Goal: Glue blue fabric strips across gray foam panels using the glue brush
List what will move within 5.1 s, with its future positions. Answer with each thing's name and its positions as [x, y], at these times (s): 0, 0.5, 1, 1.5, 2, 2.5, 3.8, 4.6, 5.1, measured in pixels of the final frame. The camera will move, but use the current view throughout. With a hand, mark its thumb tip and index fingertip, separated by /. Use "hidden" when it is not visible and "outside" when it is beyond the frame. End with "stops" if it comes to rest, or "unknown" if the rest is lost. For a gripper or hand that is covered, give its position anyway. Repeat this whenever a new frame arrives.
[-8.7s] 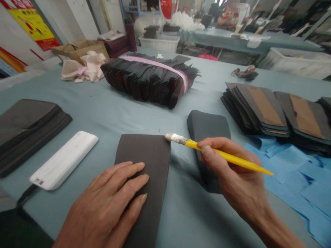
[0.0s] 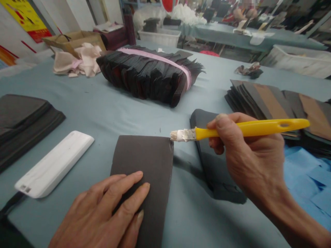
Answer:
yellow-handled glue brush: [240, 130] [245, 149] [248, 151] [240, 154] [250, 152] [239, 154] hidden hidden hidden
left hand: [131, 211]/[147, 189] [131, 216]/[150, 191] [130, 219]/[150, 193] [131, 217]/[151, 193] [132, 218]/[152, 192] [132, 221]/[151, 194] [138, 221]/[151, 190] [140, 219]/[152, 188] [136, 219]/[150, 191]
right hand: [210, 110]/[208, 132] [207, 131]/[204, 143] [214, 130]/[210, 144] [203, 133]/[203, 146] [215, 128]/[212, 144] [204, 133]/[204, 148] [208, 236]/[210, 245] unknown

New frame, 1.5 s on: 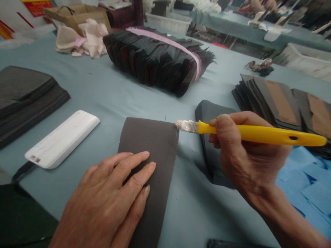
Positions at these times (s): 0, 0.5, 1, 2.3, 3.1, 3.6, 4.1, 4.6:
yellow-handled glue brush: [251, 134] [262, 131] [249, 134] outside hidden hidden [245, 124] [237, 133]
left hand: [137, 190]/[156, 170] [138, 190]/[157, 169] [139, 192]/[157, 171] [145, 191]/[156, 168] [147, 190]/[157, 167] [143, 190]/[155, 169] [142, 187]/[156, 169] [142, 188]/[157, 169]
right hand: [215, 114]/[212, 129] [229, 108]/[222, 126] [216, 114]/[213, 131] [215, 200]/[213, 211] unknown

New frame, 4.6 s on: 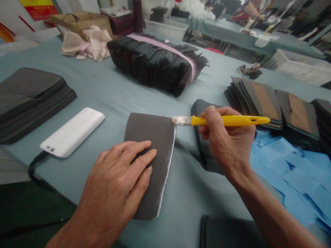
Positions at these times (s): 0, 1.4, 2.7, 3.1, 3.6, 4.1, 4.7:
yellow-handled glue brush: [221, 121] outside [226, 169] [174, 114] [153, 95] [144, 110] [143, 110]
left hand: [146, 168]/[158, 154] [144, 167]/[157, 153] [189, 205]/[174, 162] [184, 192]/[166, 156] [170, 188]/[164, 159] [175, 193]/[162, 159] [175, 191]/[164, 160]
right hand: [205, 105]/[203, 123] [199, 241]/outside [229, 167]/[223, 162] [136, 93]/[158, 123] [135, 87]/[140, 102] [124, 104]/[135, 126] [121, 105]/[130, 122]

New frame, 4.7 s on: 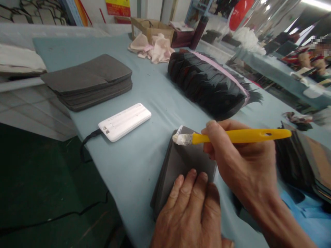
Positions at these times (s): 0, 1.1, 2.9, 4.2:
yellow-handled glue brush: [232, 136] [236, 154] outside outside
left hand: [225, 230]/[213, 187] [229, 233]/[215, 184] [192, 157]/[214, 154] [189, 140]/[204, 148]
right hand: [206, 121]/[203, 139] [204, 136]/[204, 160] [328, 223]/[308, 239] [208, 204]/[207, 245]

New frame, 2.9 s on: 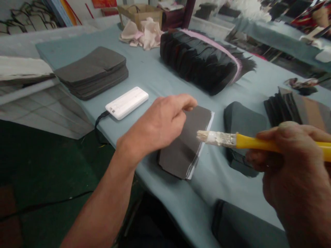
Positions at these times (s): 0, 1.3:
yellow-handled glue brush: [269, 145] [211, 144]
right hand: [266, 126]/[254, 142] [185, 128]/[186, 155]

